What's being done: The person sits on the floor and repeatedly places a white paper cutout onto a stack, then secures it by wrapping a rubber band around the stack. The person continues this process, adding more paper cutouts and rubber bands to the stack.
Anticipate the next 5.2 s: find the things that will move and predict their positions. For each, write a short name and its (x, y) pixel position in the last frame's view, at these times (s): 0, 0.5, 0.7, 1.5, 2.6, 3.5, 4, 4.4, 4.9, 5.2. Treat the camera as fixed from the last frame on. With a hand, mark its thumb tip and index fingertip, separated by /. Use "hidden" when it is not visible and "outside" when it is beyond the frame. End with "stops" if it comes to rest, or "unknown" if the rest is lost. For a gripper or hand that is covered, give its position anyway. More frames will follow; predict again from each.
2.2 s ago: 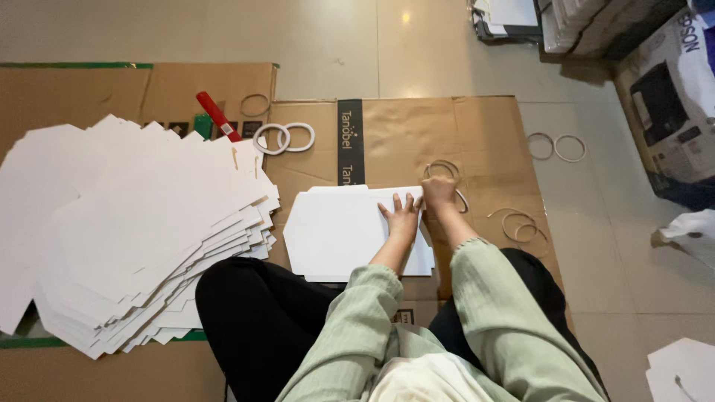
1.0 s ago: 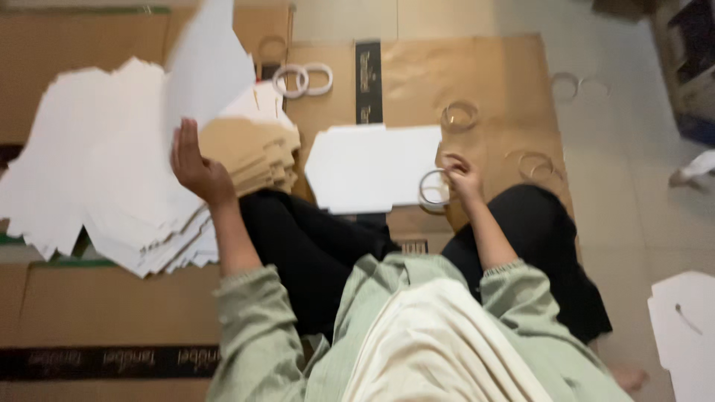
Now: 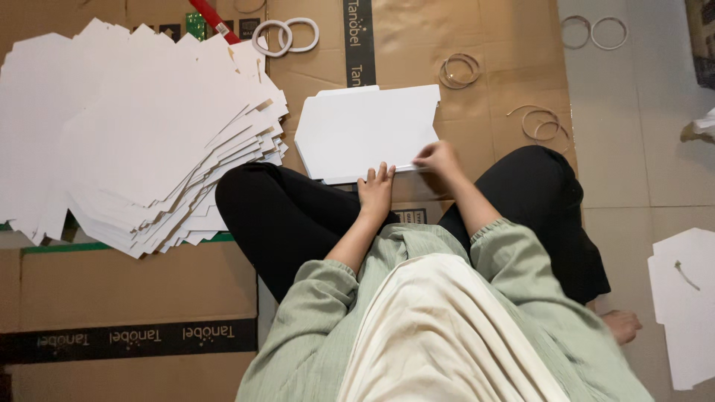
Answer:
thin roll of double-sided tape: (430, 179) (454, 182) (455, 183) (483, 120) (433, 92) (456, 68) (456, 141) (480, 158) (462, 158) (443, 153)
white paper cutout: (368, 133) (368, 133) (368, 133) (368, 133) (367, 127) (364, 125) (366, 133) (377, 151) (179, 91) (158, 127)
left hand: (385, 185)/(395, 167) (398, 189)/(401, 180) (427, 183)/(431, 170) (430, 173)/(441, 157) (367, 104)/(377, 80) (417, 95)/(426, 85) (392, 170)/(388, 130) (377, 169)/(387, 158) (176, 148)/(182, 123) (206, 165)/(198, 146)
right hand: (415, 164)/(417, 159) (447, 162)/(451, 157) (446, 167)/(452, 161) (459, 106)/(462, 108) (417, 76)/(423, 71) (425, 69)/(429, 68) (443, 124)/(445, 120) (482, 133)/(481, 131) (455, 142)/(450, 130) (428, 142)/(430, 113)

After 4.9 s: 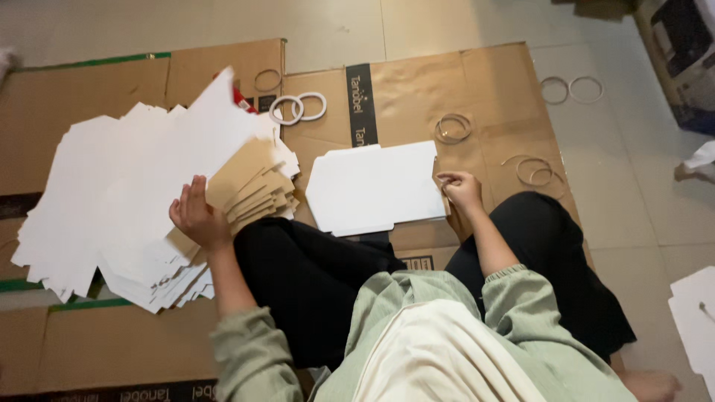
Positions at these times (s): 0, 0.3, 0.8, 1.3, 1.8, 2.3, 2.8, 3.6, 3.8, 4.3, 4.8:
thin roll of double-sided tape: (454, 200) (434, 196) (407, 229) (452, 219) (455, 212) (409, 147) (385, 146) (437, 136) (447, 127) (446, 183) (478, 184)
white paper cutout: (201, 151) (179, 184) stops
white paper cutout: (374, 188) (374, 188) (374, 188) (374, 188) (374, 188) (359, 160) (355, 153) (363, 169) (363, 169) (364, 181) (372, 174)
left hand: (197, 199)/(203, 178) (220, 214)/(214, 197) (380, 222)/(384, 210) (383, 226)/(387, 210) (428, 223)/(436, 207) (394, 185)/(399, 172) (366, 152)/(373, 130) (408, 145)/(416, 130) (413, 146)/(420, 135) (376, 227)/(389, 190) (342, 192)/(348, 184)
right hand: (446, 186)/(440, 175) (420, 187)/(419, 161) (394, 212)/(396, 190) (445, 207)/(450, 197) (441, 198)/(446, 198) (398, 132)/(395, 128) (375, 131)/(378, 115) (418, 124)/(424, 121) (421, 127)/(423, 124) (439, 168)/(432, 163) (481, 178)/(472, 164)

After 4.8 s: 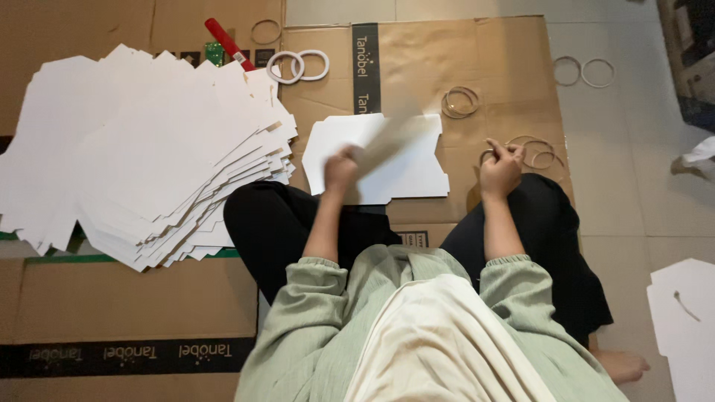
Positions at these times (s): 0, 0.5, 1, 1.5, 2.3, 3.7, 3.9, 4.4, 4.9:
thin roll of double-sided tape: (494, 163) (419, 204) (408, 208) (407, 207) (450, 204) (397, 120) (400, 123) (445, 117) (456, 115)
white paper cutout: (380, 147) (176, 128) (172, 142) stops
white paper cutout: (385, 168) (385, 168) (385, 168) (385, 168) (385, 168) (364, 129) (366, 134) (369, 144) (369, 144)
left hand: (352, 163)/(358, 155) (194, 163)/(200, 149) (379, 208)/(383, 193) (382, 205)/(389, 188) (383, 208)/(386, 191) (371, 129)/(379, 104) (373, 124)/(382, 104) (378, 125)/(384, 107) (403, 132)/(425, 111)
right hand: (497, 157)/(489, 142) (408, 189)/(401, 160) (399, 189)/(395, 166) (398, 188)/(394, 167) (446, 184)/(449, 180) (388, 103)/(397, 88) (389, 108)/(391, 101) (431, 105)/(435, 100) (429, 108)/(434, 107)

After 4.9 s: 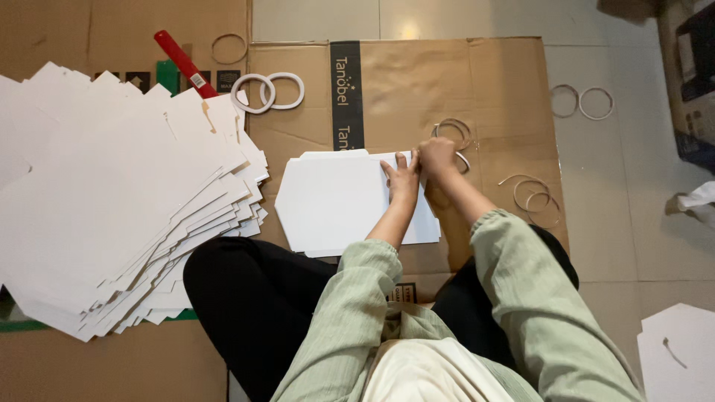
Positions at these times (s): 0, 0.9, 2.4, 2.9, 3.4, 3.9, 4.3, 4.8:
thin roll of double-sided tape: (452, 163) (493, 233) (413, 272) (453, 271) (464, 263) (403, 185) (389, 175) (442, 166)
white paper cutout: (354, 204) (372, 215) (112, 195) stops
white paper cutout: hidden (347, 248) (347, 248) (347, 248) (347, 248) (343, 214) (350, 201) (356, 202)
left hand: (393, 184)/(418, 160) (348, 256)/(360, 239) (372, 274)/(377, 254) (378, 277)/(377, 261) (421, 267)/(428, 250) (380, 222)/(384, 203) (360, 185)/(368, 156) (360, 185)/(370, 159)
right hand: (422, 153)/(427, 152) (505, 216)/(501, 212) (398, 252)/(400, 245) (444, 254)/(448, 247) (440, 241)/(440, 243) (388, 166)/(385, 158) (376, 157)/(381, 127) (425, 150)/(429, 145)

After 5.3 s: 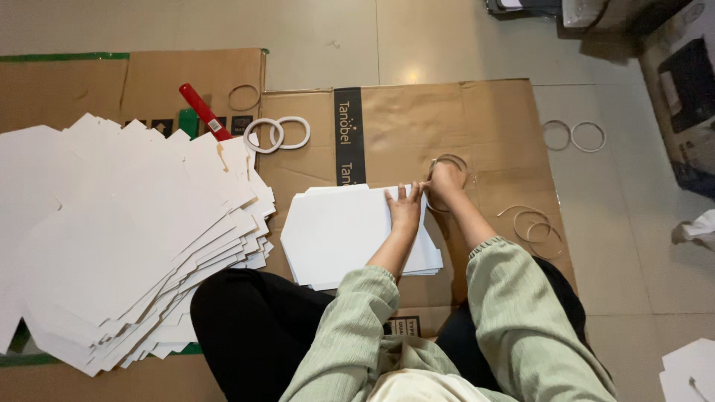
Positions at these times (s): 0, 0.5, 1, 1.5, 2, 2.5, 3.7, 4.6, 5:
thin roll of double-sided tape: (442, 197) (471, 202) (551, 253) (513, 271) (433, 282) (406, 306) (459, 295) (391, 208) (389, 204)
white paper cutout: (357, 234) (357, 234) (363, 242) (368, 254) (170, 212) (142, 223) stops
white paper cutout: hidden hidden hidden (361, 282) (361, 282) (361, 282) (361, 282) (350, 235) (352, 231)
bunch of brown cardboard rings: (449, 170) (453, 170) (537, 227) (528, 226) stops
left hand: (411, 204)/(422, 185) (401, 236)/(418, 214) (356, 304)/(362, 259) (349, 297)/(361, 286) (153, 307)/(162, 287) (321, 294)/(326, 282) (418, 299)/(432, 279) (354, 220)/(360, 199) (361, 213)/(371, 192)
right hand: (424, 186)/(430, 182) (442, 184)/(454, 182) (532, 230)/(532, 233) (508, 248)/(525, 233) (432, 264)/(433, 260) (391, 291)/(384, 277) (445, 278)/(447, 272) (377, 193)/(374, 177) (376, 190)/(373, 183)

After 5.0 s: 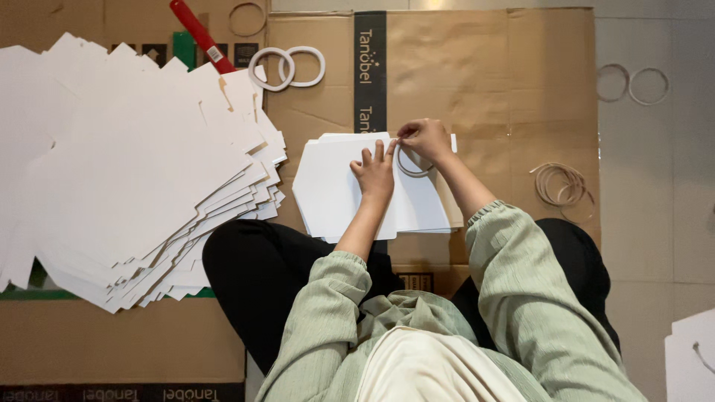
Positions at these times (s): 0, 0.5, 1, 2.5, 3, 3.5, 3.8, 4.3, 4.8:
thin roll of double-sided tape: (416, 159) (474, 153) (502, 142) (483, 246) (419, 277) (466, 261) (470, 269) (475, 269) (481, 205)
white paper cutout: (372, 188) (378, 188) (378, 188) (138, 183) (142, 178) stops
left hand: (382, 168)/(395, 144) (389, 165)/(396, 141) (443, 161)/(457, 143) (187, 249)/(191, 230) (392, 285)/(393, 264) (386, 274)/(395, 253) (388, 273)/(395, 253) (433, 268)/(445, 250) (439, 264)/(456, 240)
right hand: (401, 143)/(398, 133) (456, 138)/(461, 132) (465, 137)/(467, 136) (488, 230)/(483, 221) (410, 258)/(413, 234) (448, 239)/(451, 234) (461, 253)/(468, 246) (465, 251)/(470, 247) (462, 198)/(464, 197)

